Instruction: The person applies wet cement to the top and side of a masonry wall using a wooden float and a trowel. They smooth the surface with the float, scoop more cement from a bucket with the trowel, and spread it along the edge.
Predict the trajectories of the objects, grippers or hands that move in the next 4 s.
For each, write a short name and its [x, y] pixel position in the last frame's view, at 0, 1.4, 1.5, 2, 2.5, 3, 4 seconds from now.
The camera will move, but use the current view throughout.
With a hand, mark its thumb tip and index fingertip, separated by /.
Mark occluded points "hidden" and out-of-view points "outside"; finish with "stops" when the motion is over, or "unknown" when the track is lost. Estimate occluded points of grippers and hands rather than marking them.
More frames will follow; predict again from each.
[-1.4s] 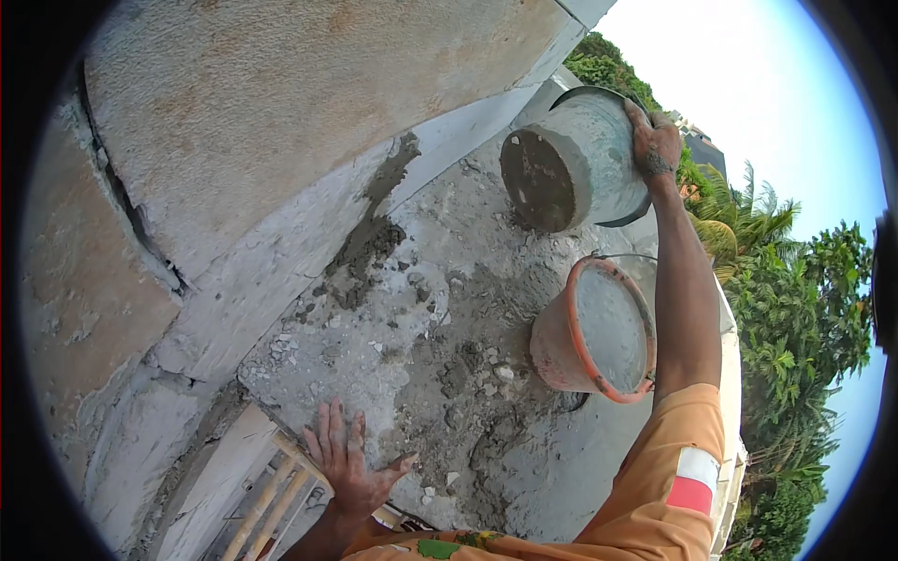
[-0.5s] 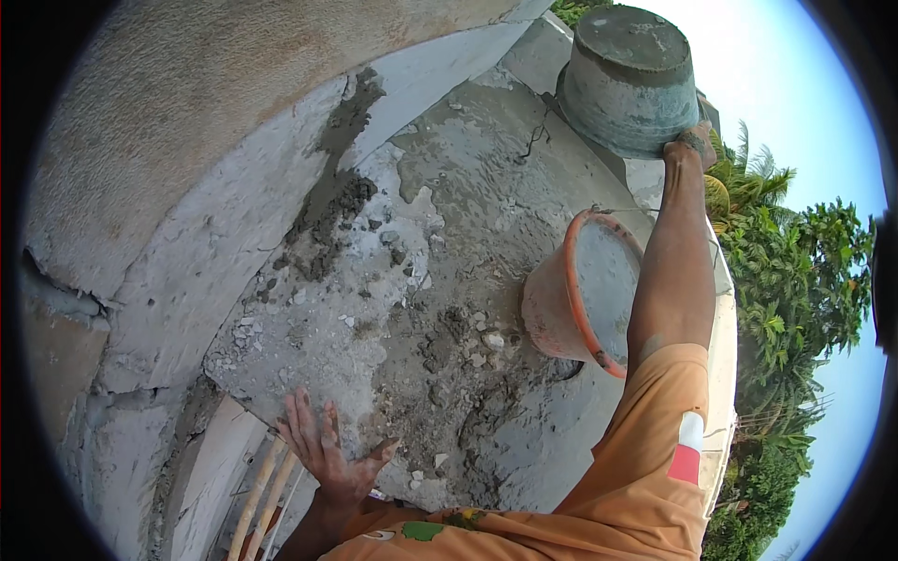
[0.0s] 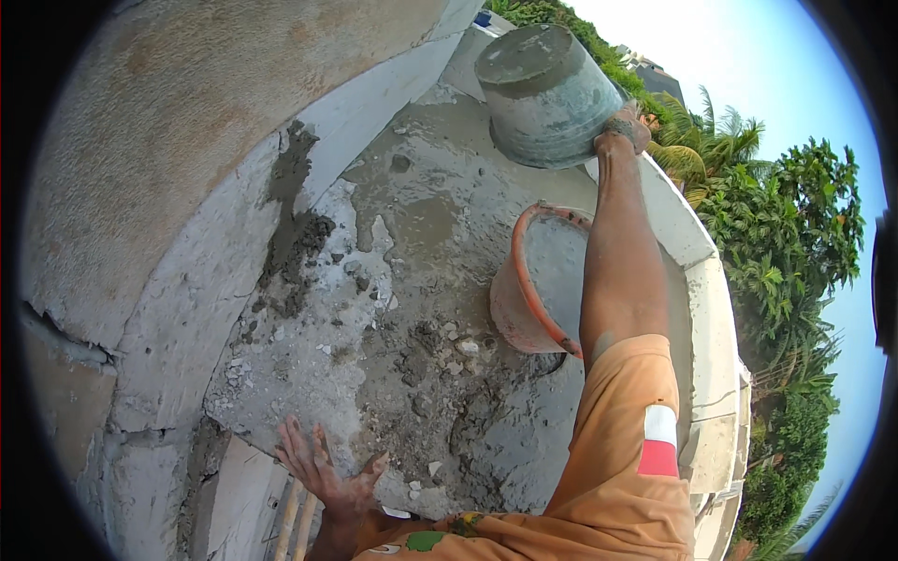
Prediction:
grey-green plastic bucket: [550, 95] [567, 100] [548, 96] [519, 82] [458, 110] [433, 145] [608, 207]
right hand: [632, 101]/[621, 126] [647, 116]/[637, 142] [633, 113]/[626, 139] [624, 105]/[602, 118] [576, 113]/[555, 142] [557, 139]/[525, 162] [737, 223]/[699, 218]

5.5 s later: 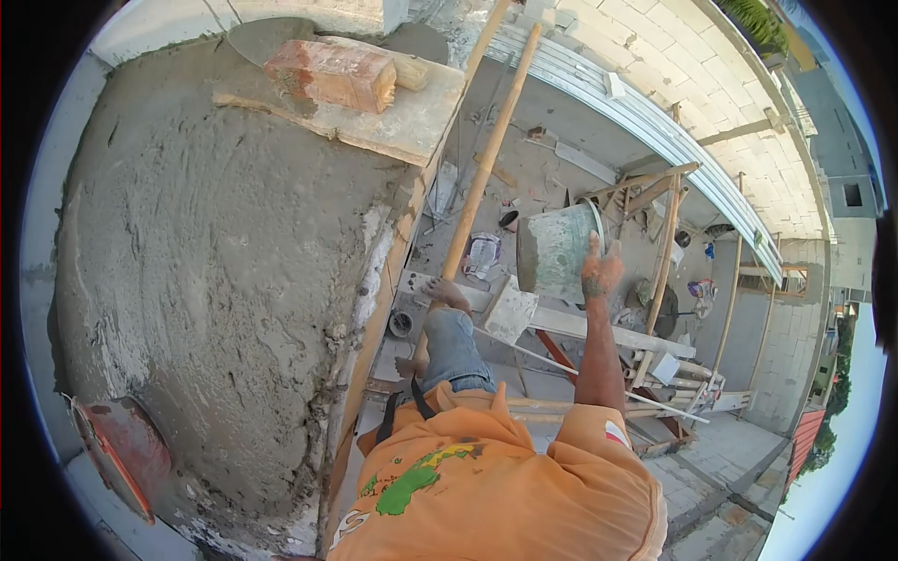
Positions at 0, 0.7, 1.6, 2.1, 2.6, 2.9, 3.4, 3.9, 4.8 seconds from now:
grey-green plastic bucket: [558, 252] [623, 251] hidden hidden hidden hidden hidden hidden hidden
pointed steel trowel with wooden handle: [297, 39] [297, 39] [297, 39] [297, 39] [296, 27] [253, 12] [78, 378] [111, 487] [112, 460]
left hand: [258, 535]/[249, 546] [271, 552]/outside [286, 551]/outside [284, 550]/outside [282, 550]/outside [285, 554]/outside [291, 529]/[264, 553] [278, 513]/[268, 516] outside
right hand: [594, 231]/[606, 242] [655, 244]/[659, 255] outside outside [366, 4]/[379, 2] outside [116, 309]/[102, 252] [131, 455]/[94, 416] [96, 433]/[92, 424]

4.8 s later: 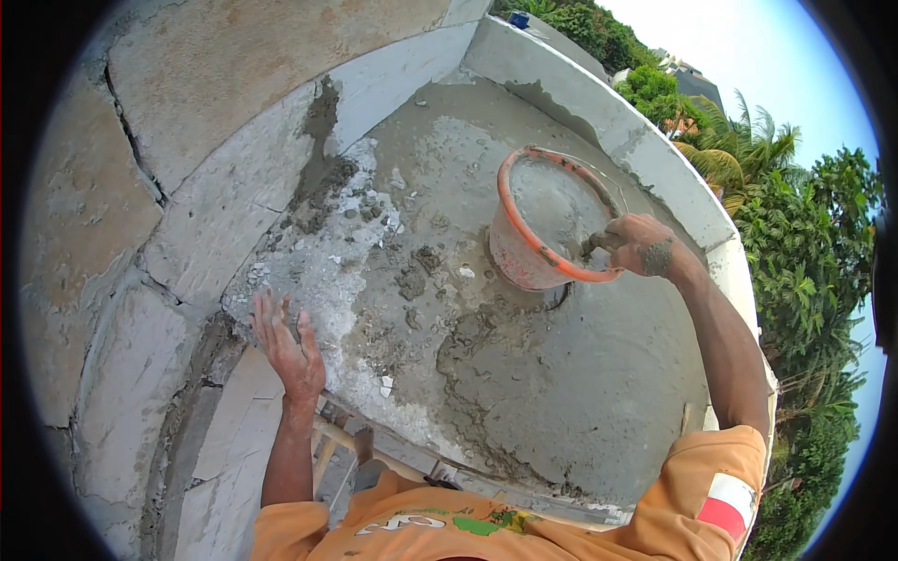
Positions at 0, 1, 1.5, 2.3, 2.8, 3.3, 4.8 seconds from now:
pointed steel trowel with wooden handle: [589, 244] [587, 227] [608, 277] [462, 424] [491, 406] [507, 442] [562, 460]
right hand: [620, 259]/[615, 246] [607, 259]/[607, 246] [631, 332]/[641, 289] [518, 451]/[498, 445] [545, 446]/[537, 408] [552, 480]/[545, 444] [572, 518]/[587, 484]

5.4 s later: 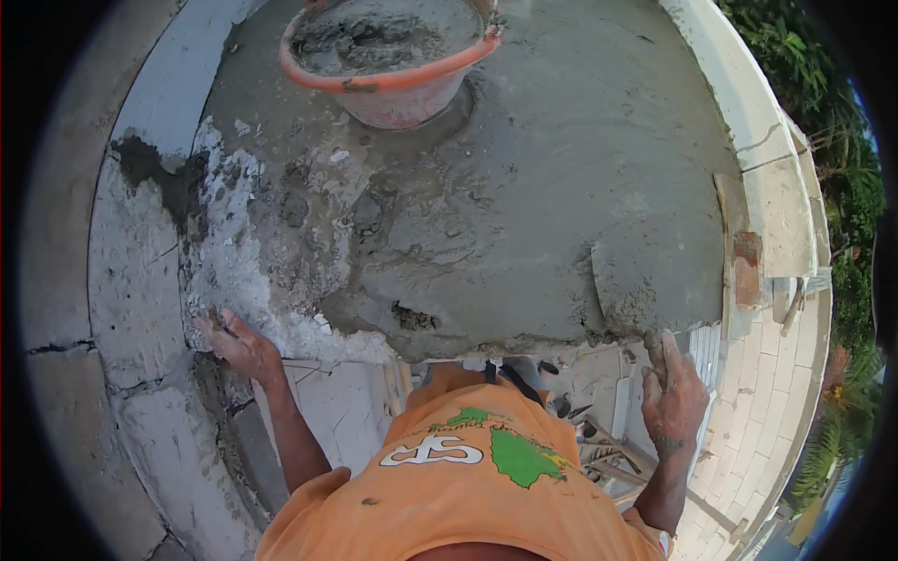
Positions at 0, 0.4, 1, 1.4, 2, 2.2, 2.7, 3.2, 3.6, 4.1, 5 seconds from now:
pointed steel trowel with wooden handle: [631, 306] [490, 332] [498, 256] [459, 274] [435, 296] [459, 272] [479, 221] [485, 287] [551, 233] [620, 126] [429, 25]
right hand: [647, 378]/[659, 332] [574, 346]/[529, 313] [584, 290]/[544, 253] [545, 294]/[502, 250] [520, 309]/[472, 269] [551, 298]/[507, 251] [557, 249]/[530, 198] [560, 324]/[541, 273] [606, 289]/[604, 239] [677, 197]/[675, 135] [480, 22]/[450, 13]

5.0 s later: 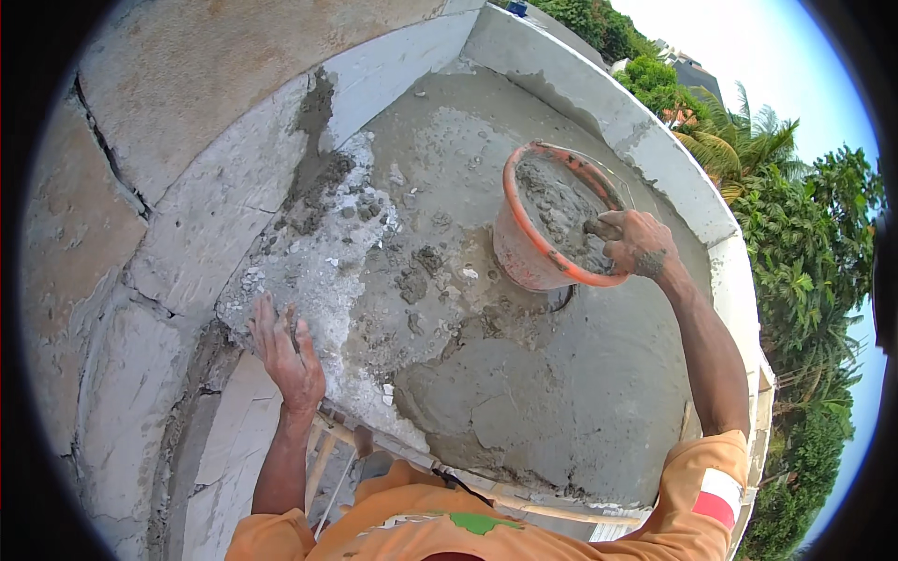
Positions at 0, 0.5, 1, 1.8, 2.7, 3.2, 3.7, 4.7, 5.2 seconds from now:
pointed steel trowel with wooden handle: [589, 227] [592, 227] [605, 220] [541, 338] [438, 405] [442, 391] [493, 384] [462, 372] [495, 398]
left hand: [300, 326]/[284, 305] [300, 324]/[286, 304] [294, 327]/[279, 302] [284, 331]/[260, 303] [285, 331]/[259, 306] [284, 331]/[256, 307] [263, 354]/[238, 329] [278, 366]/[257, 341] [273, 371]/[255, 342]
right hand: [623, 252]/[604, 227] [627, 262]/[613, 234] [642, 265]/[631, 230] [587, 393]/[583, 344] [486, 437]/[471, 419] [518, 423]/[498, 382] [554, 428]/[543, 387] [533, 418]/[521, 373] [544, 448]/[542, 408]

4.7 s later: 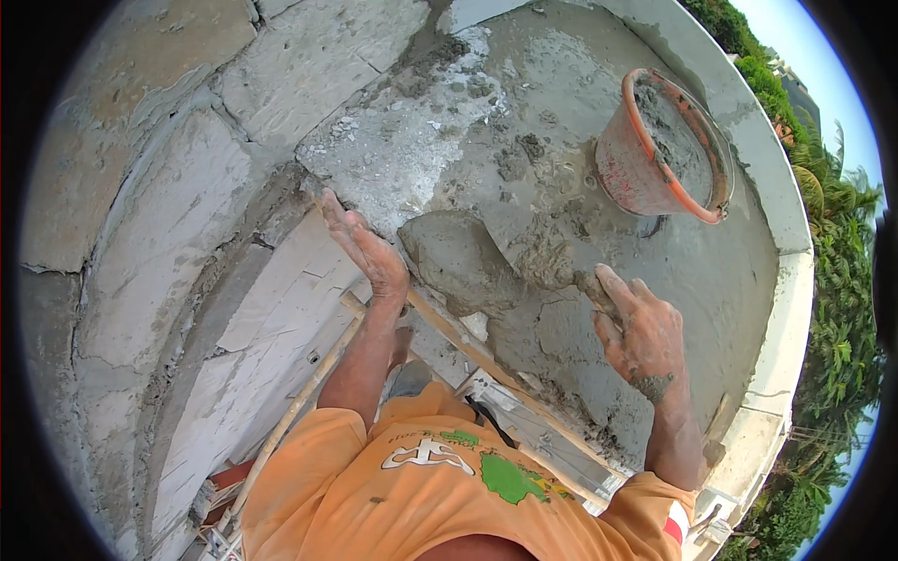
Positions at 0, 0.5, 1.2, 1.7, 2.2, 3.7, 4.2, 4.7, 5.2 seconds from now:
pointed steel trowel with wooden handle: [544, 259] [564, 304] [514, 292] [552, 365] [452, 362] [493, 318] [625, 353] [643, 365] [736, 339]
left hand: [349, 215]/[330, 192] [343, 218]/[328, 192] [348, 218]/[330, 193] [350, 217]/[325, 194] [331, 223]/[323, 193] [333, 218]/[324, 186] [321, 213]/[318, 188] [336, 204]/[307, 185] [334, 208]/[314, 186]
right hand: [603, 329]/[604, 275] [598, 373]/[608, 327] [565, 360]/[570, 309] [601, 416]/[604, 371] [491, 415]/[499, 381] [533, 379]/[541, 332] [620, 424]/[648, 393] [637, 428]/[661, 403] [720, 399]/[743, 382]

